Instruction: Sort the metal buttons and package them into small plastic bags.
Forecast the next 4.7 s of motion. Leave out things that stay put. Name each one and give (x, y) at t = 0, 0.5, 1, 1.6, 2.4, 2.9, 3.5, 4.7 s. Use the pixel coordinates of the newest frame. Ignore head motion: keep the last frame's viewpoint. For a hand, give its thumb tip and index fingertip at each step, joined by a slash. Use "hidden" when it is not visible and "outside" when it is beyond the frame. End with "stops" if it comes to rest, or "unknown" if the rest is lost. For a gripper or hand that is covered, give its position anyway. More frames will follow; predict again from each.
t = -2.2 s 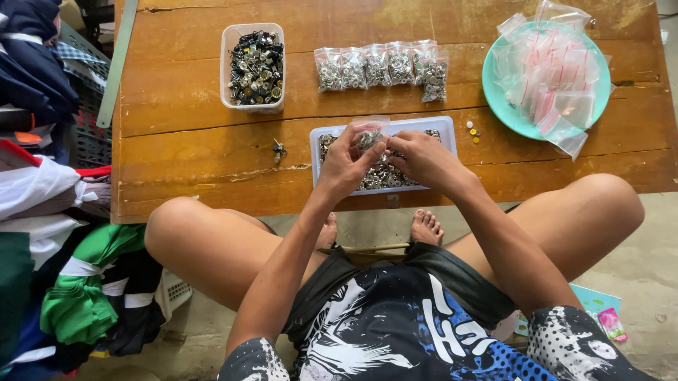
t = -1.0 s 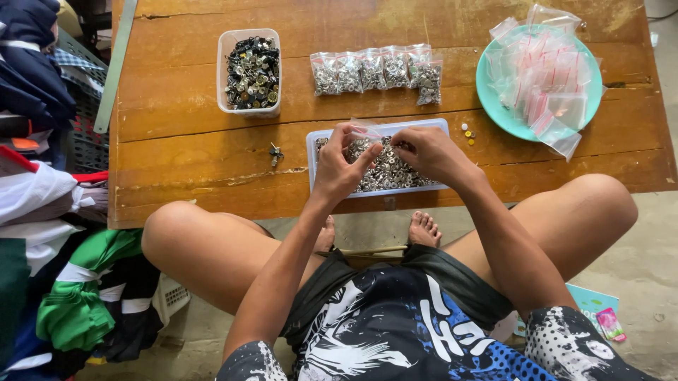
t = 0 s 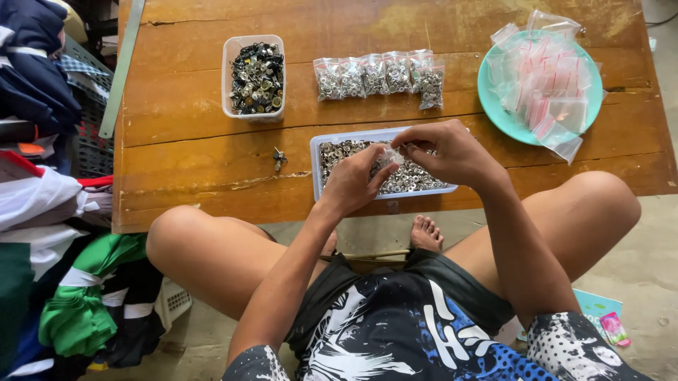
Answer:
small clear zip bag of silver metal buttons: (387, 159) (386, 159) (373, 141) (377, 133) (373, 150) (386, 160) (385, 158) (373, 155)
left hand: (396, 168)/(389, 152) (397, 168)/(390, 152) (391, 145)/(385, 133) (396, 150)/(378, 120) (396, 155)/(382, 143) (400, 165)/(392, 157) (402, 166)/(390, 159) (394, 161)/(389, 152)
right hand: (409, 152)/(394, 142) (400, 149)/(391, 142) (412, 123)/(404, 115) (388, 166)/(390, 161) (413, 137)/(407, 128) (399, 148)/(390, 140) (404, 142)/(387, 132) (389, 155)/(386, 153)

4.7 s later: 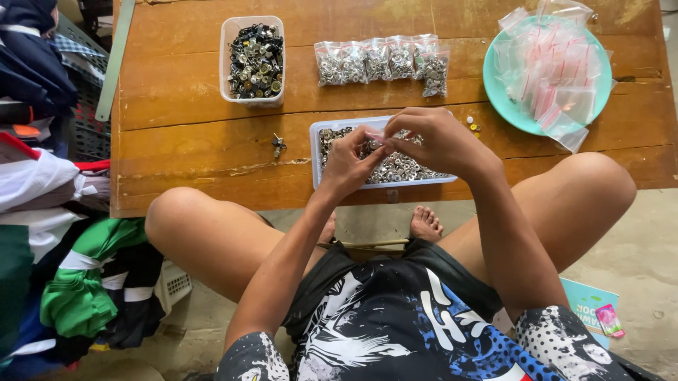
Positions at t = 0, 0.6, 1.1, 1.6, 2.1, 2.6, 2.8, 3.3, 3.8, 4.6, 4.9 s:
small clear zip bag of silver metal buttons: (374, 142) (385, 144) (381, 143) (382, 142) (380, 140) (368, 135) (361, 132) (367, 136) (384, 144) (386, 149) (389, 147)
left hand: (396, 148)/(391, 139) (402, 160)/(397, 141) (393, 154)/(392, 147) (397, 154)/(396, 146) (400, 154)/(394, 125) (392, 138)/(375, 128) (382, 129)/(371, 125) (389, 139)/(377, 133) (396, 151)/(386, 139) (400, 157)/(391, 144) (402, 158)/(393, 147)
right hand: (390, 142)/(387, 140) (399, 138)/(394, 135) (397, 139)/(394, 137) (397, 134)/(391, 131) (393, 139)/(385, 135) (411, 143)/(412, 138) (402, 152)/(395, 146) (412, 142)/(404, 136) (430, 131)/(404, 119) (404, 134)/(392, 129) (398, 139)/(385, 127)

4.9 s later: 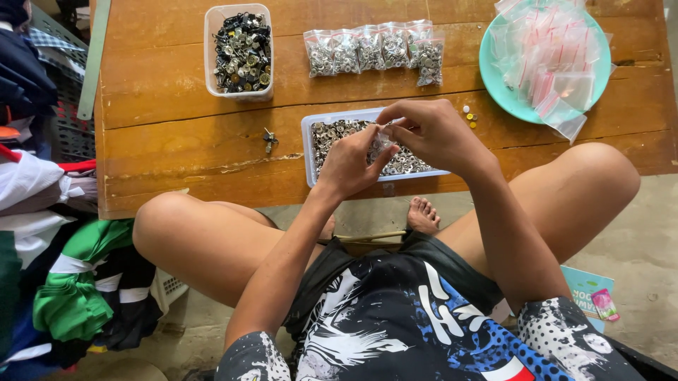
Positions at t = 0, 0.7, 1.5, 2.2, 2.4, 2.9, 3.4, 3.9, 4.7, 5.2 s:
small clear zip bag of silver metal buttons: (382, 139) (357, 125) (361, 131) (369, 136) (367, 135) (372, 137) (378, 139) (382, 141) (361, 127) (361, 126)
left hand: (396, 150)/(386, 139) (369, 135)/(363, 115) (382, 134)/(372, 124) (394, 142)/(379, 122) (391, 136)/(382, 131) (387, 140)/(382, 129) (390, 148)/(384, 133) (394, 151)/(388, 137) (383, 129)/(379, 117) (383, 126)/(379, 117)
right hand: (391, 131)/(378, 119) (389, 148)/(386, 137) (396, 139)/(392, 130) (394, 139)/(393, 132) (394, 138)/(389, 134) (398, 119)/(392, 110) (413, 123)/(391, 112) (400, 131)/(390, 121) (398, 144)/(395, 129) (395, 141)/(393, 138)

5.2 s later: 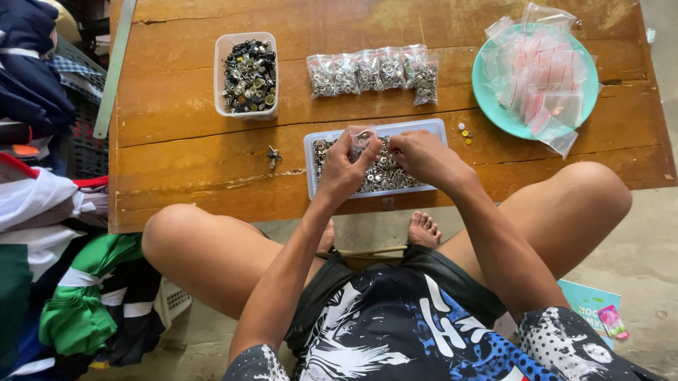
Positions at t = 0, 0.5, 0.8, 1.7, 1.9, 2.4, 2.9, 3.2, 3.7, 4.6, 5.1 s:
small clear zip bag of silver metal buttons: (361, 143) (364, 148) (366, 153) (376, 158) (378, 158) (375, 158) (369, 157) (372, 159) (375, 165) (376, 160) (369, 160)
left hand: (382, 143)/(378, 135) (384, 148)/(379, 147) (384, 149)/(382, 153) (396, 161)/(386, 158) (395, 163)/(385, 160) (389, 160)/(383, 156) (382, 154)/(382, 153) (386, 158)/(384, 154) (384, 167)/(383, 157) (388, 161)/(383, 151) (386, 162)/(377, 154)
right hand: (395, 158)/(392, 154) (399, 142)/(392, 136) (400, 137)/(394, 126) (389, 146)/(377, 141) (389, 146)/(379, 140) (396, 152)/(392, 146) (395, 157)/(393, 151) (399, 156)/(393, 151) (393, 156)/(389, 150) (387, 166)/(386, 160) (405, 155)/(397, 147)

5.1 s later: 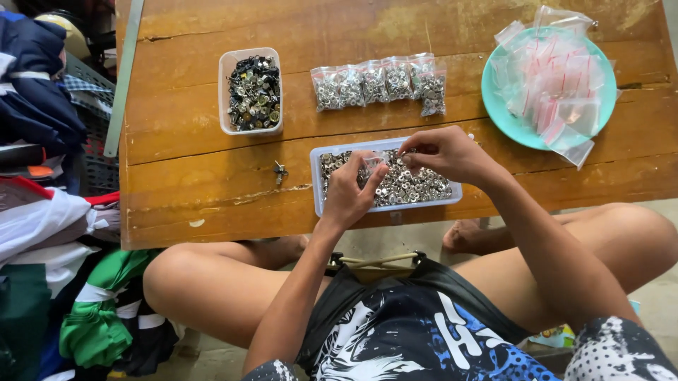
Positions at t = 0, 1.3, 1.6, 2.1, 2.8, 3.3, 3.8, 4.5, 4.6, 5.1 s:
small clear zip bag of silver metal buttons: (370, 168) (376, 174) (374, 173) (374, 175) (376, 174) (367, 185) (373, 185) (377, 179) (375, 178) (375, 173)
left hand: (387, 170)/(378, 162) (390, 189)/(387, 160) (392, 187)/(387, 162) (393, 187)/(393, 163) (389, 172)/(384, 176) (379, 173)/(377, 176) (383, 171)/(383, 176) (380, 163)/(384, 163) (375, 161)/(384, 158) (376, 161)/(386, 155)
right hand: (407, 162)/(398, 155) (389, 159)/(377, 151) (410, 152)/(399, 143) (396, 177)/(386, 166) (407, 166)/(398, 159) (409, 164)/(401, 161) (395, 179)/(391, 180) (389, 169)/(388, 169) (391, 165)/(389, 164) (388, 164)/(387, 159)

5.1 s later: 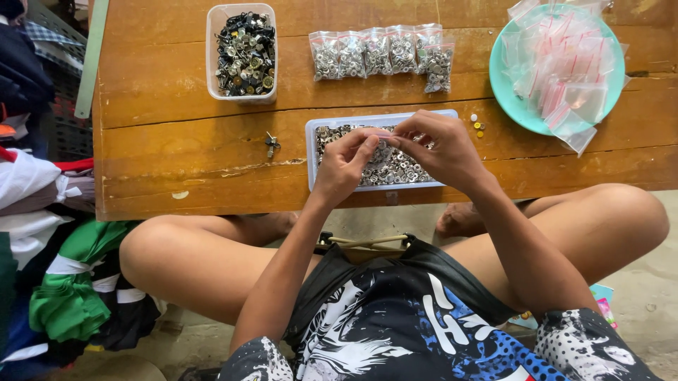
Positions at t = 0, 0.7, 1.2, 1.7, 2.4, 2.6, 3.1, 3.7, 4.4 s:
small clear zip bag of silver metal buttons: (381, 149) (405, 104) (416, 74) (416, 70) stops
left hand: (380, 138)/(391, 132) (375, 138)/(372, 105) (382, 143)/(390, 131) (387, 147)/(394, 140) (381, 138)/(390, 126) (319, 94)/(326, 85) (248, 85)/(249, 68) (245, 73)/(244, 65) (264, 74)/(268, 70)
right hand: (392, 141)/(391, 136) (418, 98)/(418, 92) (422, 58)/(423, 57) (426, 46)/(420, 43) (410, 125)/(392, 111) (407, 158)/(400, 144) (406, 172)/(401, 156) (407, 171)/(404, 157) (525, 92)/(531, 82)

